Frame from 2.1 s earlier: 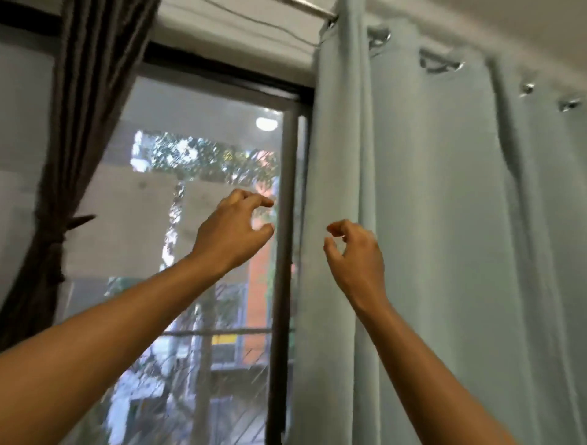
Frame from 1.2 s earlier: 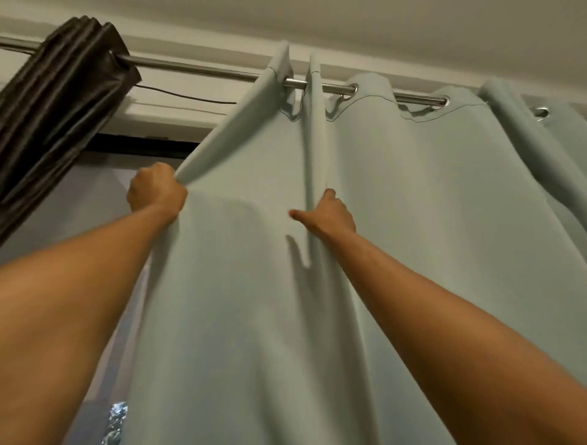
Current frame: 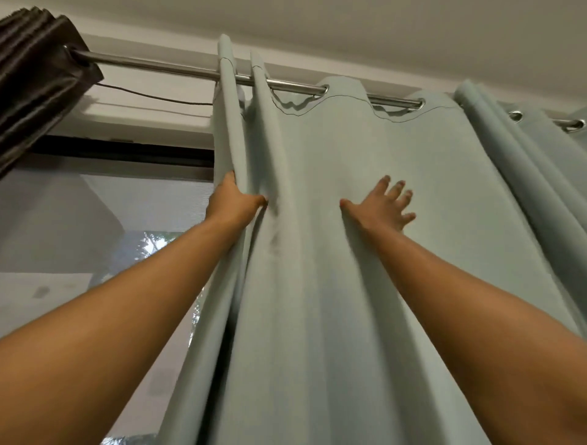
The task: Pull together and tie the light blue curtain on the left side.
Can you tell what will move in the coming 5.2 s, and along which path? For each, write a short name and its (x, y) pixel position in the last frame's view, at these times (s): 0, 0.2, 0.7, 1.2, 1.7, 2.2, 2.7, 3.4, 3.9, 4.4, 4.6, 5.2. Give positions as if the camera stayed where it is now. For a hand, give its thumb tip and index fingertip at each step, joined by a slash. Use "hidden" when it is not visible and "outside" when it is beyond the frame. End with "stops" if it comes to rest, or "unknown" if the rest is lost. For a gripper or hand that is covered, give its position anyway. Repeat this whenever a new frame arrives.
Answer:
light blue curtain: (330, 266) (335, 264) (264, 248) (272, 250) (309, 257) (182, 258) (271, 261) (290, 337) outside outside outside outside
left hand: (269, 191)/(242, 175) (298, 156)/(259, 171) (224, 183)/(222, 183) (233, 181)/(228, 176) (268, 186)/(261, 178) (180, 185)/(184, 178) (270, 183)/(278, 168) (266, 229)/(263, 218) outside outside outside outside
right hand: (344, 197)/(390, 180) (357, 211)/(388, 195) (235, 133)/(230, 134) (310, 146)/(337, 133) (358, 196)/(366, 176) (202, 144)/(199, 144) (279, 196)/(272, 187) (298, 225)/(266, 237) outside outside outside outside

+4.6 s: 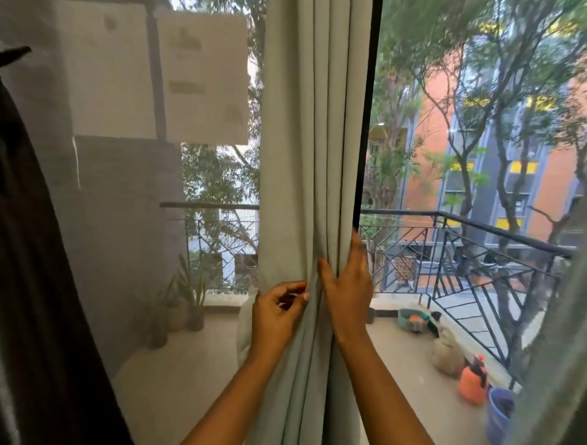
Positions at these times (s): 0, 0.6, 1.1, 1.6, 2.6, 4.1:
light blue curtain: (310, 248) (305, 248) (306, 253) (293, 271) (273, 275) (294, 287)
left hand: (306, 295)/(305, 283) (256, 263)/(239, 245) (258, 285)/(254, 277) (243, 304)/(238, 295) (187, 292)/(186, 289) (247, 334)/(247, 317)
right hand: (323, 255)/(353, 226) (313, 266)/(319, 261) (294, 282)/(298, 269) (259, 307)/(262, 292) (281, 312)/(295, 293) (257, 342)/(265, 317)

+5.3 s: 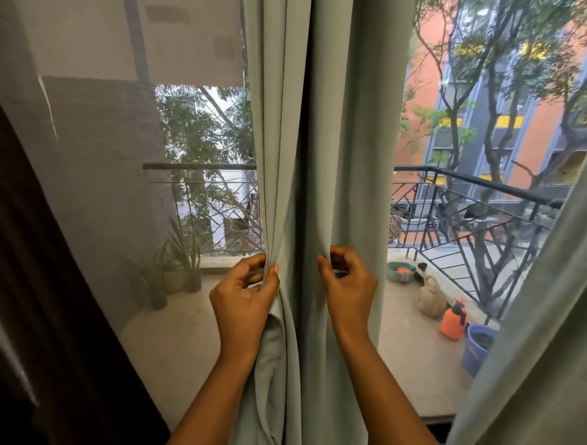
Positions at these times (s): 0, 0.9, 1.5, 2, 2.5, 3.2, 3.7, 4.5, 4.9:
light blue curtain: (321, 229) (347, 243) (345, 235) (359, 236) (361, 240) (333, 250) (345, 245) (361, 245) (357, 249)
left hand: (273, 267)/(264, 250) (317, 280)/(304, 268) (313, 279)/(310, 267) (345, 282)/(338, 272) (347, 286)/(347, 276) (320, 282)/(322, 272) (320, 276)/(318, 269) (353, 285)/(351, 277) (351, 271)/(352, 276)
right hand: (319, 257)/(326, 251) (318, 294)/(313, 280) (383, 261)/(395, 245) (365, 290)/(369, 276) (367, 295)/(361, 282) (336, 251)/(349, 229) (383, 274)/(389, 260) (368, 304)/(366, 280) (359, 312)/(352, 282)

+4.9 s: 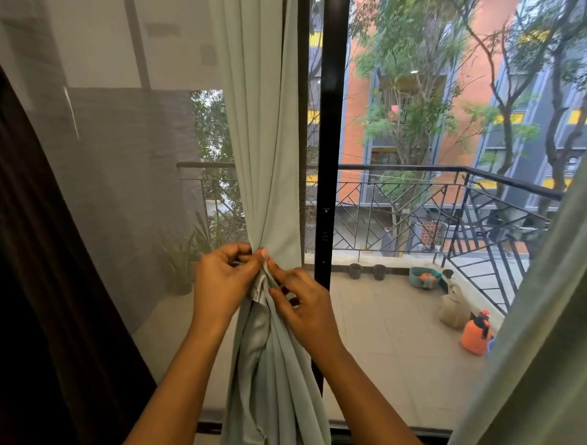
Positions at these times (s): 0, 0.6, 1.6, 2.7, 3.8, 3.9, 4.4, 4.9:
light blue curtain: (273, 229) (259, 234) (259, 233) (267, 236) (232, 242) (230, 245) (216, 247) (232, 246)
left hand: (266, 249)/(260, 251) (246, 251)/(243, 249) (227, 248)/(222, 245) (257, 258)/(259, 254) (188, 259)/(183, 250) (194, 264)/(188, 252) (207, 274)/(203, 263) (228, 265)/(218, 253)
right hand: (271, 286)/(270, 259) (280, 317)/(290, 289) (296, 250)/(298, 251) (261, 273)/(258, 258) (278, 264)/(283, 258) (270, 273)/(277, 264) (215, 297)/(216, 278) (226, 297)/(223, 275)

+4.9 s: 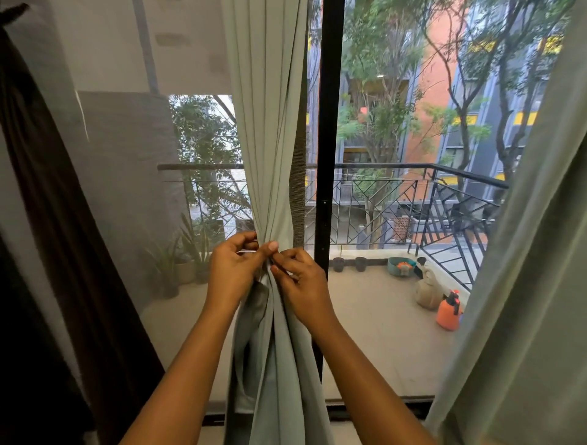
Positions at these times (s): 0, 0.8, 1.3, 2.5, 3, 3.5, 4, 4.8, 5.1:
light blue curtain: (273, 225) (258, 214) (280, 217) (283, 227) (285, 222) (277, 215) (281, 214) (278, 215) (277, 219)
light blue fabric tieback strap: (248, 335) (248, 335) (248, 335) (248, 335) (248, 335) (248, 335) (275, 272) (270, 276) (269, 279)
left hand: (271, 240)/(260, 232) (235, 228)/(231, 222) (278, 238)/(276, 229) (279, 246)/(275, 246) (283, 240)/(276, 247) (280, 232)/(261, 234) (283, 229)/(269, 231) (276, 232)/(260, 234) (275, 235)/(262, 238)
right hand: (273, 265)/(267, 248) (287, 232)/(290, 230) (284, 249)/(287, 249) (283, 260)/(286, 262) (287, 256)/(287, 247) (279, 259)/(278, 250) (279, 260)/(283, 254) (284, 259)/(274, 249) (276, 271)/(276, 266)

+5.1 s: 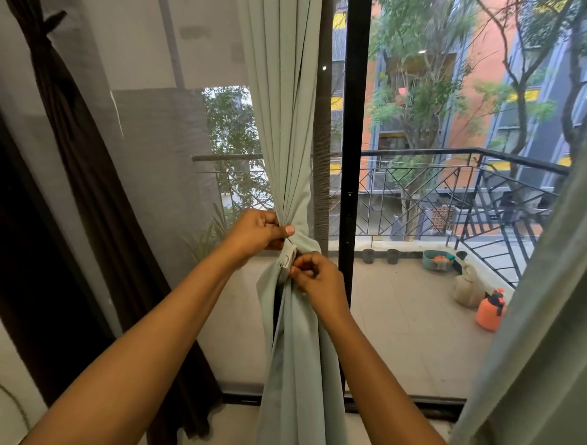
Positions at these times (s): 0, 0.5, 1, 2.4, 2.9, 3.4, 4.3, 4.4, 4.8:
light blue curtain: (293, 216) (297, 213) (297, 210) (285, 213) (295, 208) (300, 207) (301, 206) (302, 203) (297, 206)
light blue fabric tieback strap: (272, 284) (274, 284) (281, 287) (330, 269) (318, 242) (307, 252) (301, 264) (299, 263) (299, 275)
left hand: (291, 232)/(277, 235) (296, 231)/(286, 235) (296, 233)/(286, 236) (288, 238)/(275, 242) (298, 233)/(295, 225) (295, 234)/(301, 220) (309, 232)/(297, 229) stops
right hand: (291, 269)/(292, 264) (280, 275)/(295, 247) (308, 252)/(308, 246) (325, 266)/(326, 270) (317, 233)/(319, 233) (312, 237)/(301, 231) (294, 269)/(313, 242) (301, 264)/(319, 244) (292, 281)/(299, 293)

